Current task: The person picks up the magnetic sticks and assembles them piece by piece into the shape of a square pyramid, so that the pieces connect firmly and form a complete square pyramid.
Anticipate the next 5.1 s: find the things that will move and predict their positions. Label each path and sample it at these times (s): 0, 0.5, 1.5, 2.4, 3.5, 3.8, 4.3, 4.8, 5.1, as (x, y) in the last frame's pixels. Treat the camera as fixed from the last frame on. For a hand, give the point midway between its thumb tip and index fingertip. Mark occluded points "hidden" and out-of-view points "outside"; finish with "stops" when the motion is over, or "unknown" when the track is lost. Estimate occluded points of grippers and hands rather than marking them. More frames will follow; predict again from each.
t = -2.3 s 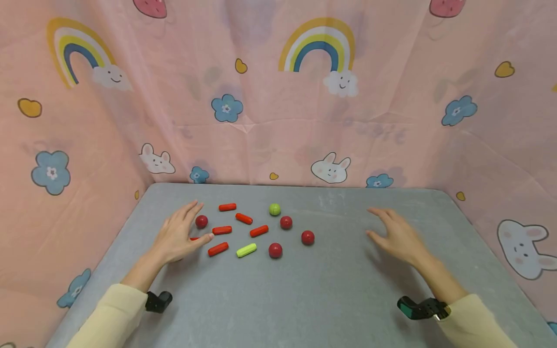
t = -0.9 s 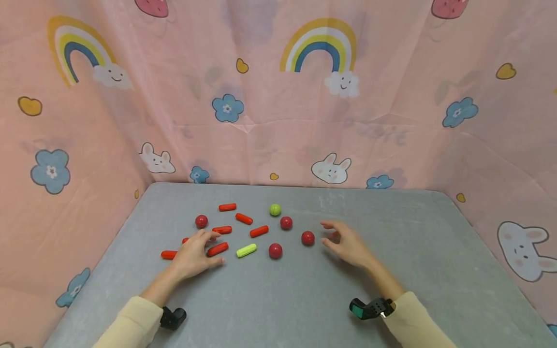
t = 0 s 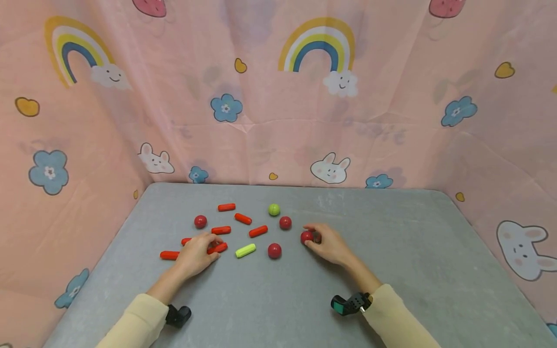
red magnetic stick: (218, 248) (217, 248) (248, 247) (277, 248) (289, 246) (294, 244) (298, 245) (296, 249) (294, 251)
dark red magnetic ball: (307, 238) (306, 237) (314, 238) (311, 244) (306, 246) (311, 244) (314, 246) (314, 249) (311, 250)
left hand: (231, 248) (231, 246) (261, 247) (288, 248) (296, 246) (292, 248) (288, 250) (284, 248) (283, 246)
right hand: (312, 234) (310, 235) (320, 238) (315, 244) (309, 245) (314, 244) (318, 245) (317, 248) (315, 250)

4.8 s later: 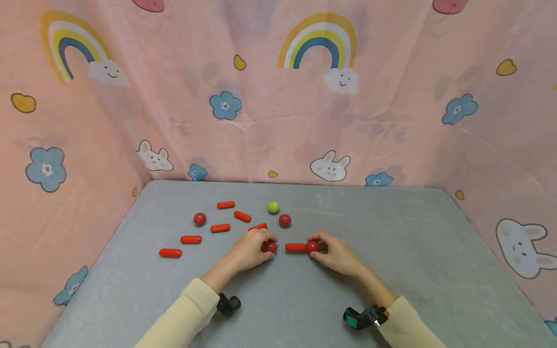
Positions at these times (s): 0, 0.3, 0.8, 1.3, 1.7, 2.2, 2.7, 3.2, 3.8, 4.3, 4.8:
red magnetic stick: (296, 247) (294, 249) (289, 248) (289, 249) (289, 249) (289, 252) (298, 251) (309, 249) (314, 249) stops
dark red magnetic ball: (313, 247) (310, 248) (307, 248) (307, 248) hidden hidden hidden (320, 266) (322, 271) (320, 272) (317, 273)
dark red magnetic ball: (271, 247) (270, 245) (273, 247) (272, 247) (273, 248) (275, 247) (287, 243) (301, 238) (310, 237) stops
lime green magnetic stick: (241, 249) (241, 249) (241, 249) (241, 249) (241, 249) (241, 249) (241, 249) (241, 249) (245, 248) (252, 245) (269, 243)
left hand: (283, 246) (282, 245) (285, 245) (286, 246) (286, 246) (286, 245) (270, 238) (257, 242) (256, 248) (263, 244) (278, 242)
right hand: (316, 247) (314, 248) (309, 247) (305, 244) (296, 248) (295, 252) (305, 251) (316, 250) (322, 251) stops

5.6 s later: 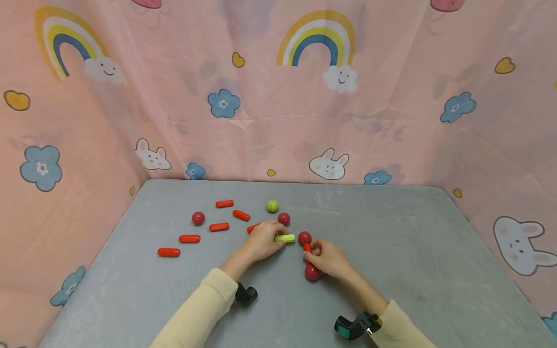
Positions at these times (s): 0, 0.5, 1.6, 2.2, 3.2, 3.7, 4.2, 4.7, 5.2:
dark red magnetic ball: (284, 219) (284, 219) (284, 219) (284, 219) (283, 219) (281, 222) (272, 230) (272, 238) (273, 238)
left hand: (294, 236) (296, 237) (296, 235) (297, 217) (296, 218) (293, 219) (284, 230) (285, 238) (285, 238)
right hand: (315, 251) (314, 250) (310, 235) stops

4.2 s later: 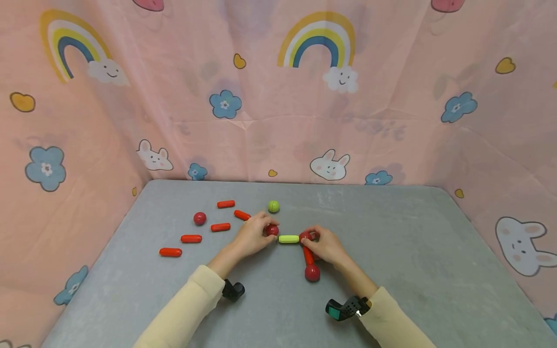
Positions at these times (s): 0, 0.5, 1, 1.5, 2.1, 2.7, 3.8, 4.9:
red magnetic stick: (309, 255) (309, 255) (309, 255) (310, 255) (306, 256) (305, 257) (296, 262) (292, 265)
dark red magnetic ball: (312, 274) (312, 274) (312, 274) (309, 274) (299, 272) (295, 273) (278, 263) (274, 264)
dark red magnetic ball: (306, 238) (307, 237) (308, 238) (311, 238) (312, 240) hidden (312, 261) (310, 265)
lime green magnetic stick: (289, 239) (289, 239) (289, 239) (296, 236) (296, 236) (296, 237) (307, 244) (308, 248)
dark red magnetic ball: (272, 230) (273, 238) (274, 239) (279, 233) (280, 230) (282, 230) (303, 231) (303, 233)
left hand: (285, 230) (285, 238) (286, 238) (285, 240) (309, 267) (307, 268) (287, 260) (276, 232)
right hand: (311, 236) (312, 236) (312, 236) (317, 237) (315, 238) (312, 234) (316, 244) (316, 249)

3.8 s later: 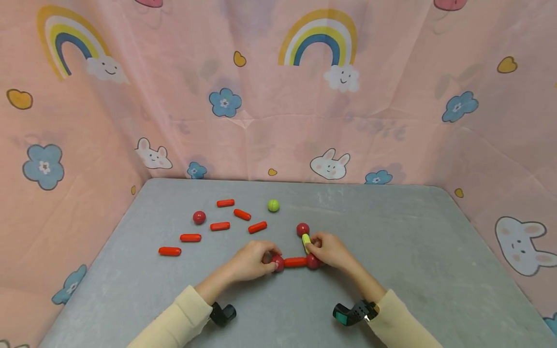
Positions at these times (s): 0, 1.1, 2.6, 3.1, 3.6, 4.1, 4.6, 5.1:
red magnetic stick: (258, 227) (258, 227) (265, 228) (280, 232) (288, 232) stops
left hand: (287, 260) (276, 232) (272, 228) (287, 231) (293, 230) (293, 231) (293, 231) (287, 219)
right hand: (316, 243) (316, 248) (315, 248) (314, 247) (313, 246) (315, 237) (309, 228) (309, 228)

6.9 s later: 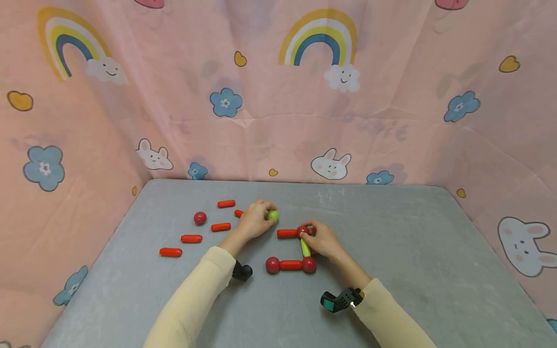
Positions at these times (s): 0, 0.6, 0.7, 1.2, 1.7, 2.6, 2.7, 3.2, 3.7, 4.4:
lime green magnetic ball: (272, 217) (269, 227) (269, 229) (271, 233) stops
red magnetic stick: (239, 214) (239, 214) (239, 214) (239, 214) (239, 214) (239, 214) (239, 214) (245, 216) (246, 215) (258, 222)
left hand: (284, 214) (280, 227) (280, 228) (281, 231) (277, 229) (256, 212) (257, 213) (258, 215) (259, 215) (269, 226)

